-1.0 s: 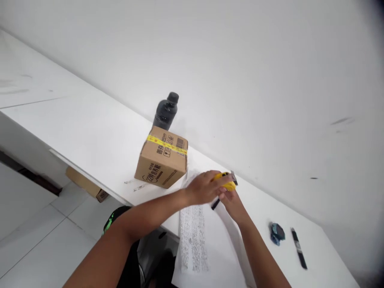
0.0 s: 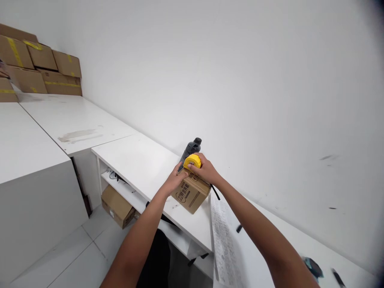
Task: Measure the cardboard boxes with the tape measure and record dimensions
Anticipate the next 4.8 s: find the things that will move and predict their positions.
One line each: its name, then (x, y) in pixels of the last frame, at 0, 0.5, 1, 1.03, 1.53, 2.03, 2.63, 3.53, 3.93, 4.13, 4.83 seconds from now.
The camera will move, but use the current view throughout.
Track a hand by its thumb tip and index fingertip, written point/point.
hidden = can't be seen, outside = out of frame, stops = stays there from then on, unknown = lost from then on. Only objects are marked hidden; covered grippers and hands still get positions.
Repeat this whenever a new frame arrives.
yellow tape measure: (193, 162) (196, 167) (226, 186) (226, 186) (229, 190) (206, 174) (208, 170) (196, 167) (196, 167) (213, 186) (203, 175)
small cardboard box with yellow tape: (191, 189) (192, 191) (193, 186) (193, 186) (194, 186) (203, 196) (195, 194) (190, 195) stops
left hand: (187, 172)/(182, 162) (190, 173)/(188, 165) (192, 172)/(189, 164) (192, 172)/(189, 164) (192, 172)/(189, 164) (199, 181)/(192, 170) (197, 170)/(191, 162) (185, 170)/(189, 167) stops
right hand: (190, 166)/(191, 157) (194, 172)/(196, 161) (224, 193)/(224, 180) (224, 193)/(224, 180) (230, 198)/(228, 183) (207, 182)/(205, 167) (209, 169)/(215, 165) (195, 170)/(193, 160) (196, 172)/(192, 162) (212, 191)/(206, 177) (200, 178)/(200, 165)

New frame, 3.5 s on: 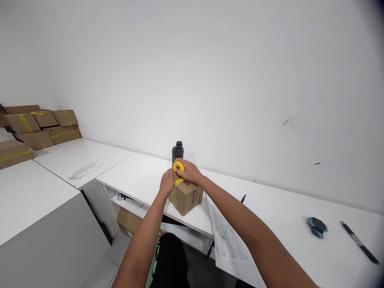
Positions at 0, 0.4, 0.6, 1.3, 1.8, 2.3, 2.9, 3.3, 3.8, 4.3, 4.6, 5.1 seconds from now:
yellow tape measure: (178, 167) (178, 168) (193, 179) (185, 172) (191, 164) (170, 179) (179, 180) (208, 184) (172, 178) (198, 178) (250, 201) (235, 191)
small cardboard box with yellow tape: (186, 194) (187, 194) (186, 195) (188, 194) (178, 192) (178, 197) (184, 198) (182, 194) (183, 198) (182, 192) (180, 178) (178, 177)
left hand: (172, 173)/(176, 170) (173, 173)/(176, 172) (173, 173)/(177, 172) (173, 173)/(177, 172) (157, 185)/(161, 180) (162, 192)/(158, 187) (167, 190)/(164, 181) (166, 188)/(164, 180) (166, 189)/(164, 181) (167, 187)/(164, 179) (183, 181)/(170, 172) (236, 183)/(231, 182)
right hand: (178, 170)/(175, 163) (179, 172)/(174, 165) (193, 183)/(186, 173) (183, 176)/(181, 165) (187, 164)/(190, 154) (167, 182)/(171, 164) (180, 187)/(173, 175) (209, 191)/(201, 178) (173, 186)/(168, 170) (195, 185)/(198, 166) (247, 202)/(250, 187) (259, 202)/(253, 193)

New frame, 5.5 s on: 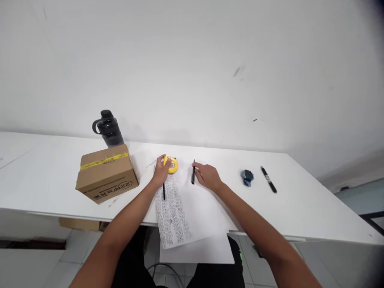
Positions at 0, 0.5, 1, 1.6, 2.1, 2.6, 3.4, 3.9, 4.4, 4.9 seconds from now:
slim black pen: (194, 172) (184, 176) (181, 178) stops
right hand: (192, 172)/(190, 169) (180, 174)/(183, 185) (178, 178)/(185, 186) (179, 178)/(186, 186) (181, 177)/(186, 185) stops

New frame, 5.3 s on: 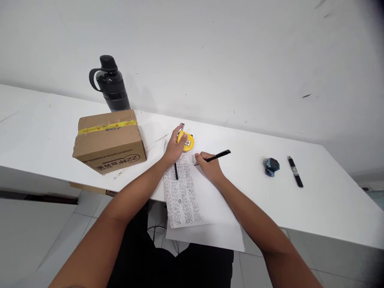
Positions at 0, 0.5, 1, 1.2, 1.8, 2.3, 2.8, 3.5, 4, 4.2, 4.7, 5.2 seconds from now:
yellow tape measure: (187, 142) (187, 142) (187, 142) (187, 142) (187, 142) (187, 142) (187, 142) (187, 142) (184, 145) (190, 146) (105, 127) (58, 131)
small cardboard box with yellow tape: (110, 141) (110, 141) (110, 141) (110, 141) (110, 141) (110, 141) (110, 141) (110, 141) (110, 141) (110, 141) (110, 141) (120, 156)
slim black pen: (213, 158) (213, 158) (213, 158) (214, 158) (214, 158) (214, 158) (214, 158) (214, 158) (205, 160) (194, 172) stops
left hand: (186, 134)/(183, 126) (186, 134)/(183, 126) (186, 135)/(184, 126) (187, 135)/(183, 126) (187, 135)/(183, 126) (187, 135)/(183, 126) (187, 135)/(183, 126) (187, 136)/(178, 127) (188, 142)/(179, 135) (192, 151)/(180, 131) (89, 154)/(51, 124) (78, 155)/(68, 141)
right hand: (195, 155)/(202, 165) (195, 155)/(202, 165) (195, 155)/(202, 165) (196, 155)/(203, 165) (196, 155)/(203, 165) (195, 155)/(203, 165) (196, 155)/(202, 165) (195, 155)/(202, 165) (202, 151)/(200, 148) (197, 149)/(194, 141) (87, 119)/(114, 106) (46, 142)/(56, 129)

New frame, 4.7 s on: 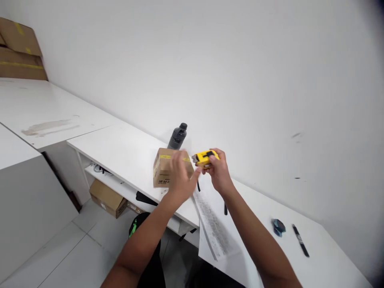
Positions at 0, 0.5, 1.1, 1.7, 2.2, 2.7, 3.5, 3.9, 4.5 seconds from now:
yellow tape measure: (206, 158) (166, 150) (200, 159) (196, 157) (168, 153) (173, 150) (194, 171) (201, 180) (180, 156)
small cardboard box with yellow tape: (168, 167) (176, 174) (177, 168) (176, 169) (177, 174) (178, 174) (178, 174) (181, 173) (179, 179)
left hand: (198, 168)/(185, 150) (168, 165)/(157, 155) stops
right hand: (209, 155)/(207, 150) (160, 153)/(162, 148) (197, 159)/(200, 155) (192, 157)/(194, 153) (167, 158)/(168, 144) (172, 152)/(173, 141) (193, 175)/(190, 163) (199, 183)/(197, 171) (178, 160)/(180, 148)

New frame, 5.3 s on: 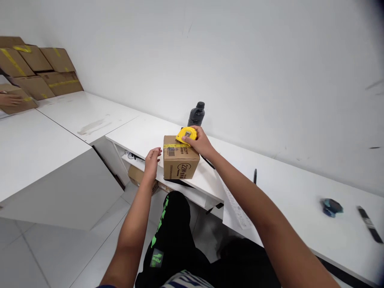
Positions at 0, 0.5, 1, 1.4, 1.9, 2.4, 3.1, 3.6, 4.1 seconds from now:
yellow tape measure: (187, 134) (181, 136) (196, 139) (224, 148) (222, 147) (220, 145) (182, 138) (241, 182) (234, 166)
small cardboard box with yellow tape: (181, 158) (187, 161) (187, 158) (188, 155) (188, 155) (188, 155) (188, 161) (187, 145) (187, 145)
left hand: (159, 150)/(161, 148) (178, 148)/(174, 140) (176, 147)/(173, 137) (177, 147)/(174, 137) (178, 146)/(174, 137) (178, 146)/(174, 137) (177, 148)/(172, 137) (219, 176)/(212, 164) (240, 161)/(231, 162)
right hand: (184, 138)/(189, 128) (179, 142)/(176, 128) (194, 146)/(190, 133) (221, 155)/(218, 142) (220, 155)/(218, 141) (217, 152)/(214, 138) (181, 144)/(179, 130) (236, 189)/(246, 171) (266, 177)/(257, 169)

